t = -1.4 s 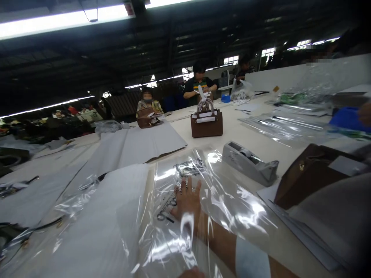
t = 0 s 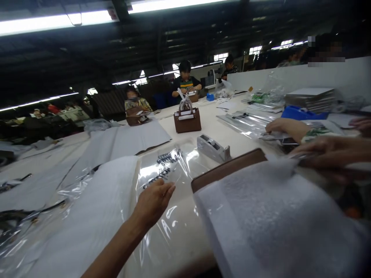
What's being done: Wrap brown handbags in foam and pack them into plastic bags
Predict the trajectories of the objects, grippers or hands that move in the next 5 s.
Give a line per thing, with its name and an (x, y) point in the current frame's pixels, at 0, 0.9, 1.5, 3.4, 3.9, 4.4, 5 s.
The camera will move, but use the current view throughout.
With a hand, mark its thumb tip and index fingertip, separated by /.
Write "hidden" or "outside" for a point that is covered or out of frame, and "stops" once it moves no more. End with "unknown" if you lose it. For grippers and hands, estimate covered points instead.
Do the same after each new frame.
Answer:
foam-wrapped brown handbag: (267, 216) (208, 226) (199, 205) (194, 192) (182, 180) (170, 194) (177, 191)
clear printed plastic bag: (168, 197) (164, 183) (169, 188) (184, 181) (181, 180) (170, 190) (174, 196)
left hand: (174, 187)/(175, 191) (170, 216)/(176, 203) (159, 231)/(161, 227) (166, 222)/(144, 216) (182, 212)/(185, 223) unknown
right hand: (291, 171)/(280, 170) (252, 209)/(251, 212) (236, 208)/(240, 211) (232, 206)/(231, 203) (216, 192)/(217, 193) (205, 198)/(203, 200) (213, 204)/(214, 205)

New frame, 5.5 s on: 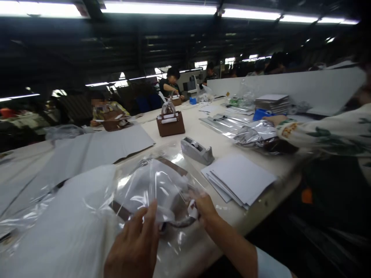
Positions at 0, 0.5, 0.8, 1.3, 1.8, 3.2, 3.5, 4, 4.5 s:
clear printed plastic bag: (154, 197) (156, 188) (156, 188) (156, 188) (148, 193) (146, 193) (146, 193) (146, 193) (152, 194)
white cardboard sheet: (242, 177) (242, 177) (240, 174) hidden hidden (147, 186) (147, 186) (147, 186) (143, 184)
white cardboard sheet: hidden hidden hidden (244, 177) (244, 177) (244, 177) (241, 173) (240, 172) (221, 184)
left hand: (156, 225)/(158, 204) (230, 237)/(233, 224) (247, 198)/(251, 207) (251, 225)/(251, 228) (139, 233)/(132, 224) unknown
right hand: (190, 190)/(188, 189) (260, 199)/(247, 177) (259, 200)/(247, 179) unknown

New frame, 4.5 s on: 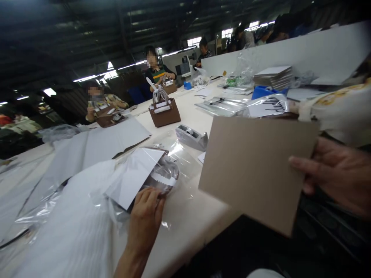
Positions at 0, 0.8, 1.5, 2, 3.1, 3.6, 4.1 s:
foam-wrapped brown handbag: (144, 179) (139, 177) (138, 179) (144, 187) (110, 190) (143, 201) (160, 178)
clear printed plastic bag: (148, 184) (144, 180) (144, 181) (145, 189) (115, 179) (142, 179) (148, 159)
white cardboard sheet: (134, 176) (128, 174) (126, 175) (135, 186) (80, 195) (108, 214) (127, 192)
white cardboard sheet: (214, 168) (176, 194) (163, 187) (164, 196) (126, 172) (163, 179) (177, 155)
left hand: (165, 198)/(165, 194) (155, 193)/(153, 189) (152, 195)/(150, 190) (165, 213)/(165, 199) (21, 145)/(19, 160) outside/(11, 167) outside/(18, 135)

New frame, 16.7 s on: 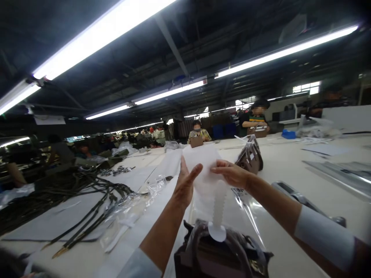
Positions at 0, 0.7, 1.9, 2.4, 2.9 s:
brown handbag with wrapped handles: (223, 259) (223, 259) outside (231, 271) (249, 269)
white foam sheet: (206, 181) (224, 221) outside (228, 242) (241, 253)
left hand: (201, 166)/(190, 157) (218, 253)/(204, 229) unknown
right hand: (212, 170)/(207, 171) (237, 209)/(221, 217) (229, 210)/(227, 216) (225, 195)/(224, 198) (226, 195)/(224, 192)

